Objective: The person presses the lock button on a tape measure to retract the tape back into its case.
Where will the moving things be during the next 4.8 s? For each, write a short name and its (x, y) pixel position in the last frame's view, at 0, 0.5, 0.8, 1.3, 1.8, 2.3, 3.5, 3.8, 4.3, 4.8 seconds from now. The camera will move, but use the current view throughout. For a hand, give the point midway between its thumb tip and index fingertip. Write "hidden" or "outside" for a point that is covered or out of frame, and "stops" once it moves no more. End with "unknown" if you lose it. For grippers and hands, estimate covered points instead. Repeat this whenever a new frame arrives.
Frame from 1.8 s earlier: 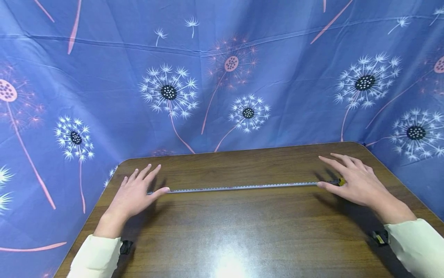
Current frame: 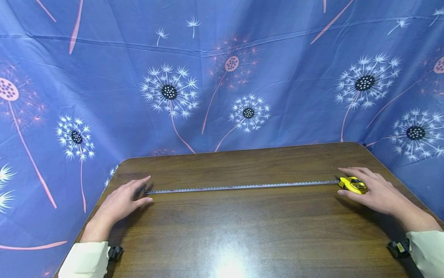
yellow tape measure: (353, 185) (353, 185) (353, 185) (353, 185) (354, 186) (353, 186) (351, 181) (351, 178) (351, 170) (353, 166)
left hand: (153, 189) (152, 191) (152, 191) (151, 192) (151, 190) (149, 192) (143, 190) (141, 187) (137, 180) (135, 175)
right hand: (347, 181) (350, 184) (350, 185) (351, 186) (352, 186) (353, 186) (353, 183) (355, 179) (355, 172) (358, 167)

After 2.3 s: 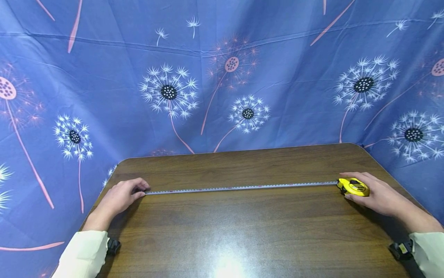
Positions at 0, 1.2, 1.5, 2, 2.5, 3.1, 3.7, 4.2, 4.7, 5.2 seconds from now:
yellow tape measure: (353, 187) (354, 182) (355, 179) (355, 172) (358, 168) stops
left hand: (148, 193) (142, 190) (140, 187) (136, 180) (134, 176) stops
right hand: (351, 187) (352, 184) (353, 180) (354, 173) (357, 169) (358, 169) (358, 174) (358, 175) stops

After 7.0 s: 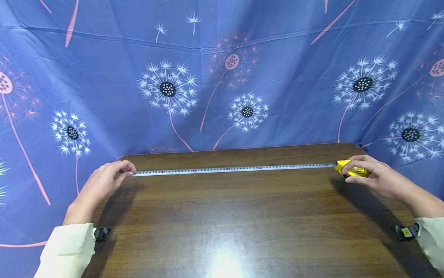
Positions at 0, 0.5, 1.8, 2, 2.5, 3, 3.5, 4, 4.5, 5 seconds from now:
yellow tape measure: (352, 169) (353, 170) (350, 171) (350, 171) (346, 172) (343, 171) (341, 171) (338, 170) (335, 170) (334, 170)
left hand: (134, 174) (134, 174) (135, 177) (135, 178) (137, 178) (138, 177) (139, 177) (140, 177) stops
right hand: (353, 179) (352, 174) (348, 172) (347, 172) (344, 172) (341, 172) (339, 172) (337, 171) (334, 172) (332, 172)

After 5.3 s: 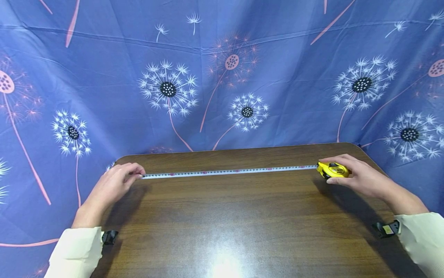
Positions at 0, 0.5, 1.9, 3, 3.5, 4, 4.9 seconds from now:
yellow tape measure: (333, 170) (331, 171) (322, 171) (316, 172) (313, 171) (311, 171) (308, 172)
left hand: (144, 176) (146, 177) (150, 177) (154, 177) (155, 178) (156, 176) (159, 176)
right hand: (331, 172) (329, 173) (320, 173) (313, 173) (310, 173) (309, 173) (305, 175)

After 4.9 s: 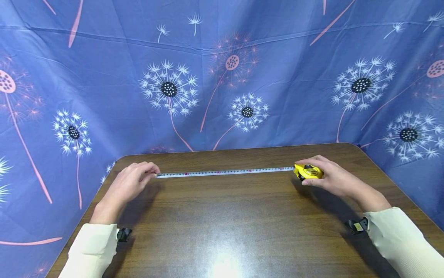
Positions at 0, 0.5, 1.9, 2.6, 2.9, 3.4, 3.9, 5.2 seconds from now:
yellow tape measure: (308, 171) (307, 172) (301, 171) (298, 172) (297, 171) (295, 172) (293, 172) (288, 172)
left hand: (159, 176) (160, 176) (164, 176) (167, 176) (168, 176) (171, 175) (174, 175) (179, 175)
right hand: (305, 174) (304, 175) (298, 174) (295, 175) (294, 175) (292, 175) (290, 175) (285, 175)

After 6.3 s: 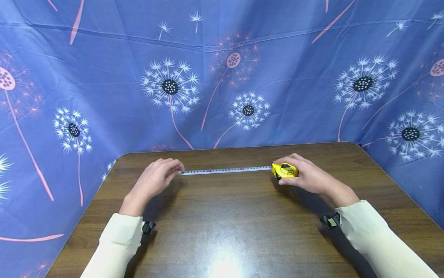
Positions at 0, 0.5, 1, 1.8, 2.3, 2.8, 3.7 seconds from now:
yellow tape measure: (285, 171) (284, 170) (283, 172) (282, 172) (280, 173) (279, 173) (276, 173)
left hand: (184, 172) (186, 173) (186, 173) (189, 172) (190, 172) (192, 173) (194, 172)
right hand: (282, 173) (281, 173) (279, 174) (278, 175) (276, 176) (275, 176) (272, 176)

